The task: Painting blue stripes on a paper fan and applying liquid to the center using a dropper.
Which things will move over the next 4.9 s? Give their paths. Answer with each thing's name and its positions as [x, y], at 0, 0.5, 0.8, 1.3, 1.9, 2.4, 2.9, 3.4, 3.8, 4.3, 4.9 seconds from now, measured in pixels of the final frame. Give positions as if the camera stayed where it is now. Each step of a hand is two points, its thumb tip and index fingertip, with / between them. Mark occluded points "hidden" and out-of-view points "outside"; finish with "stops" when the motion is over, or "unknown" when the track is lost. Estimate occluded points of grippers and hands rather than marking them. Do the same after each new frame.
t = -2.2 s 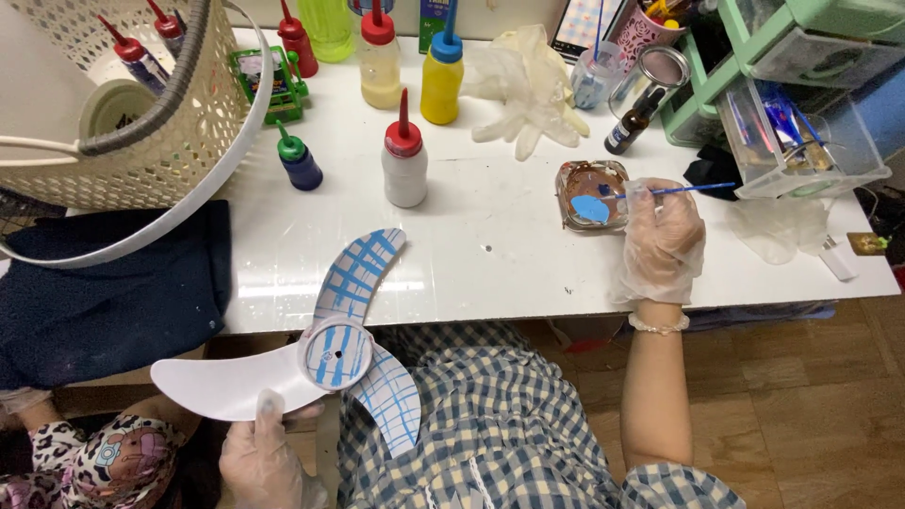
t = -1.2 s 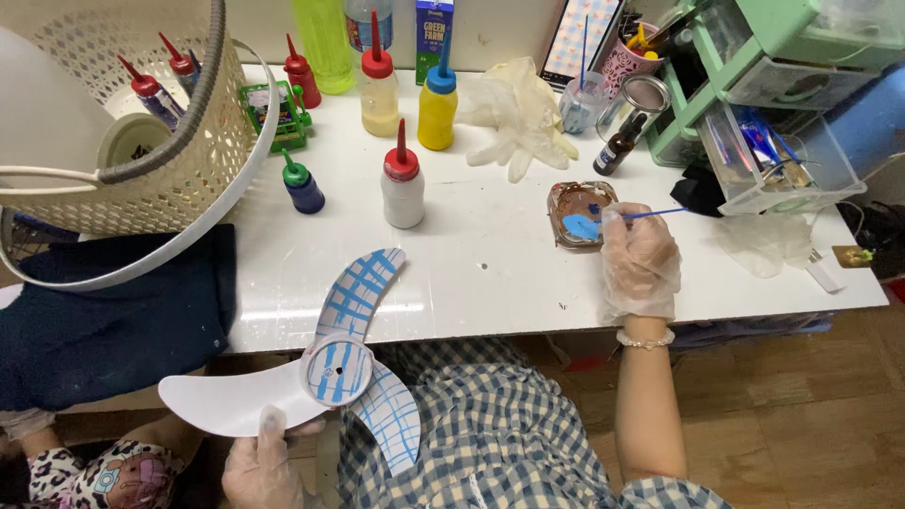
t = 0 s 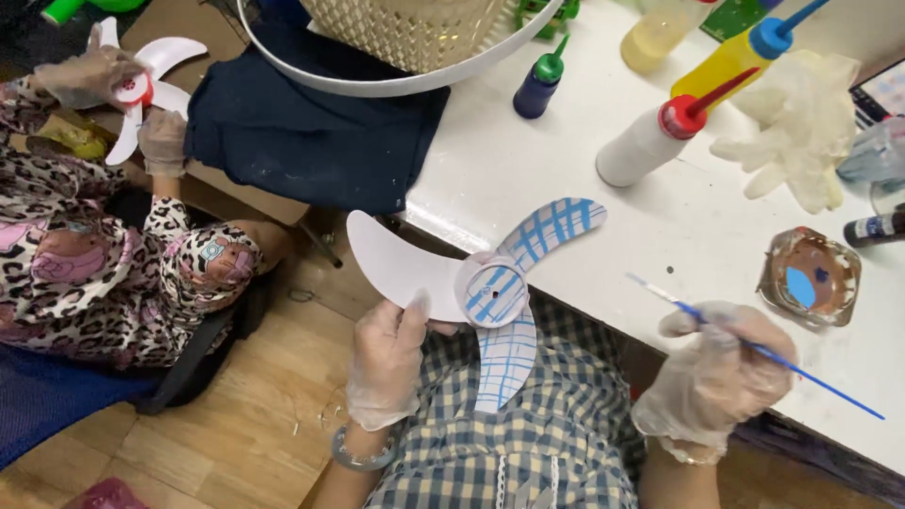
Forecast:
thin blue paintbrush: [756, 348] [615, 356] [594, 352] [580, 343] [575, 340] [568, 339] [564, 337] [558, 336] [555, 336] [555, 336] [584, 355]
right hand: [721, 325]/[723, 323] [554, 326]/[547, 332] [538, 329]/[531, 330] [536, 320]/[516, 326] [530, 318]/[512, 325] [528, 313]/[505, 322] [524, 306]/[500, 314] [512, 303]/[493, 313] [500, 307]/[489, 310] [504, 303]/[489, 307] [532, 350]/[519, 315]

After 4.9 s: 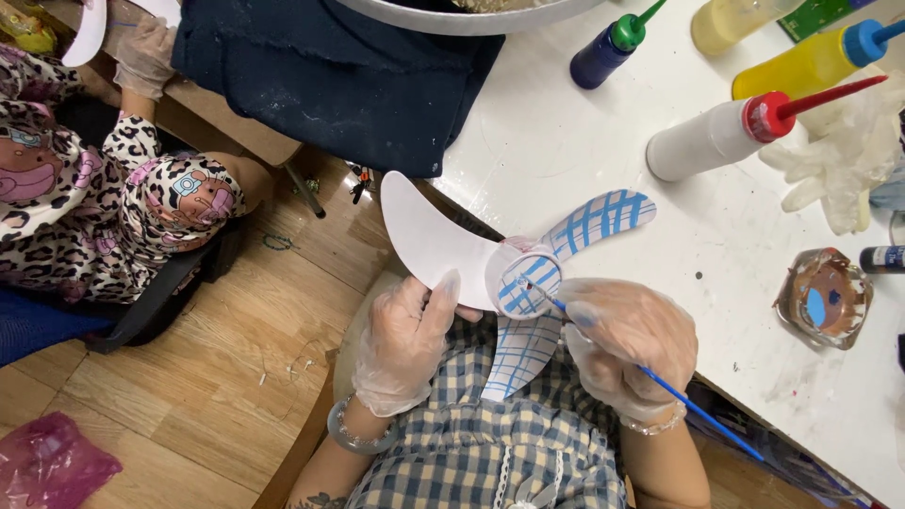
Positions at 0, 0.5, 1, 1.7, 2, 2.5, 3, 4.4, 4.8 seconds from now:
white three-blade fan with blue plaid stripes: [527, 284] [529, 285] [529, 286] [529, 284] [529, 283] [529, 283] [524, 281] [473, 275] [496, 282]
thin blue paintbrush: [643, 370] [632, 369] [621, 357] [619, 353] [620, 354] [620, 359] [733, 425] outside [897, 376]
left hand: [461, 280]/[452, 310] [462, 280]/[452, 307] [461, 282]/[453, 309] [456, 280]/[453, 309] [459, 281]/[451, 309] [462, 278]/[453, 304] [445, 278]/[463, 308] [401, 271]/[416, 292] [417, 281]/[432, 298]
right hand: [579, 355]/[574, 317] [573, 367]/[573, 326] [574, 354]/[567, 316] [570, 342]/[565, 310] [569, 345]/[563, 312] [568, 346]/[561, 314] [682, 418]/[699, 380] outside/[903, 336] [883, 342]/[869, 341]

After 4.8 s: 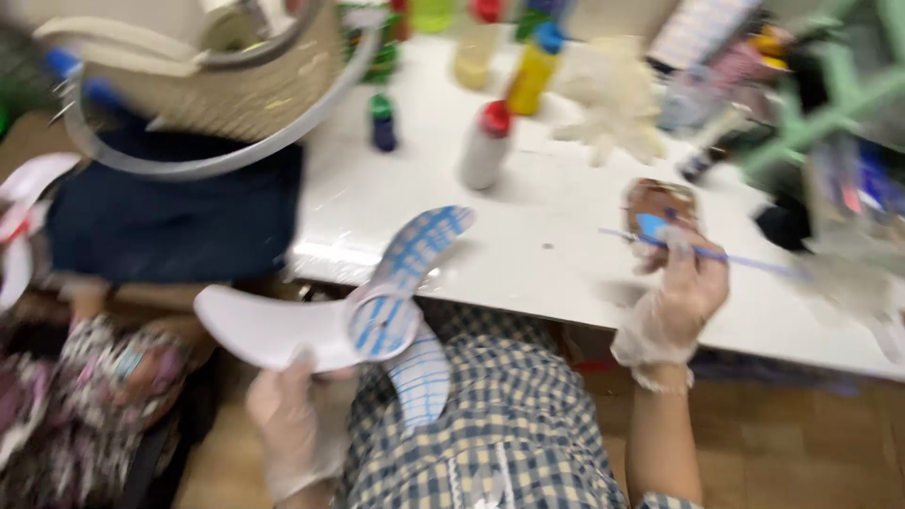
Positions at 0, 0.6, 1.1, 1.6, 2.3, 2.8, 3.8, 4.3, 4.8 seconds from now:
white three-blade fan with blue plaid stripes: [382, 324] [382, 353] stops
thin blue paintbrush: [700, 253] [474, 379] [442, 384] [436, 380] [439, 379] [443, 380] [447, 381] [459, 389] [455, 387]
right hand: [677, 232]/[671, 236] [457, 398]/[446, 365] [425, 377]/[403, 353] [412, 378]/[400, 349] [413, 379]/[403, 350] [411, 385]/[408, 353] [423, 378]/[408, 349] [423, 383]/[417, 358] [416, 385]/[419, 365]

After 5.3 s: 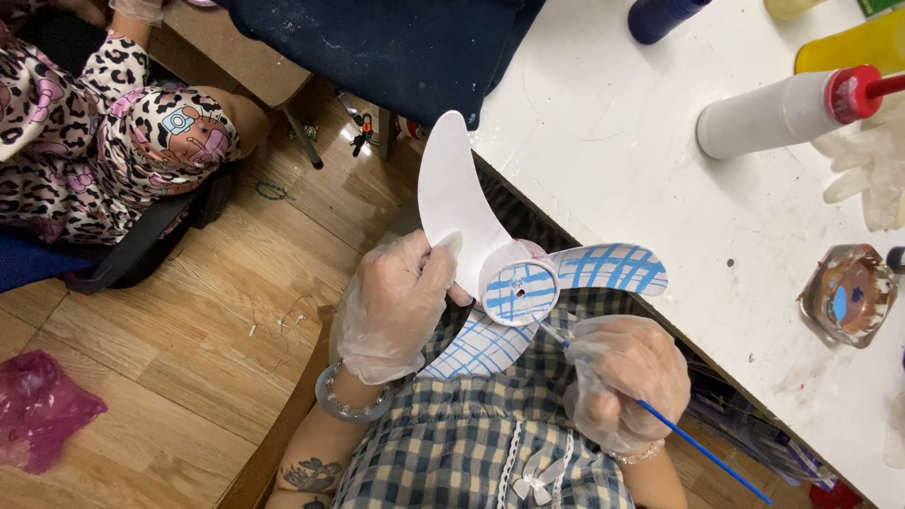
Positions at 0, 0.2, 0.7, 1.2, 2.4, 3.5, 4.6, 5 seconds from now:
thin blue paintbrush: [651, 410] [652, 403] [625, 402] [624, 395] [614, 391] [644, 360] [610, 354] [620, 356]
right hand: [603, 394]/[580, 358] [589, 342]/[610, 340] [575, 357]/[582, 337] [581, 339]/[583, 333] [579, 355]/[572, 322] [587, 332]/[569, 335] [562, 334]/[560, 318] [571, 304]/[551, 304]

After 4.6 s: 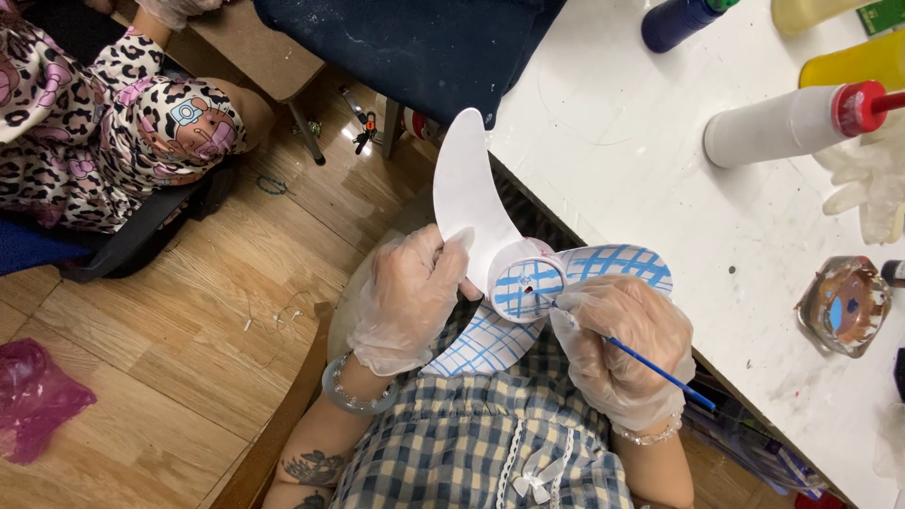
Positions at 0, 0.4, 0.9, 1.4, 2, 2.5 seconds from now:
white three-blade fan with blue plaid stripes: [526, 288] [529, 289] [535, 287] [541, 298] [521, 293] [578, 222]
thin blue paintbrush: [625, 349] [637, 351] [765, 385] [727, 360] [722, 339] [787, 347]
left hand: [466, 234]/[465, 278] [460, 248]/[468, 282] [470, 239]/[481, 273] [517, 256]/[507, 236] [487, 248]/[480, 254] [513, 222]/[489, 170]
right hand: [578, 328]/[574, 314] [588, 299]/[569, 298] [742, 332]/[753, 331] [697, 337]/[718, 324] [696, 313]/[723, 303] [778, 326]/[795, 311]

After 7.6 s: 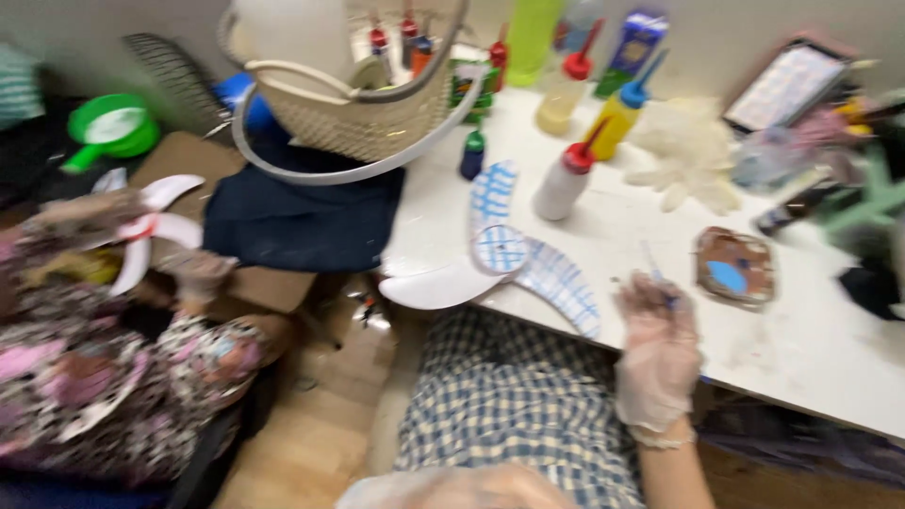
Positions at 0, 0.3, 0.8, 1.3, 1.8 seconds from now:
thin blue paintbrush: [670, 298] [683, 314] [678, 313] [674, 315] [839, 368]
right hand: [680, 299]/[666, 290] [691, 306]/[678, 299] [686, 306]/[673, 298] [678, 310]/[668, 296] [845, 360]/[787, 315]

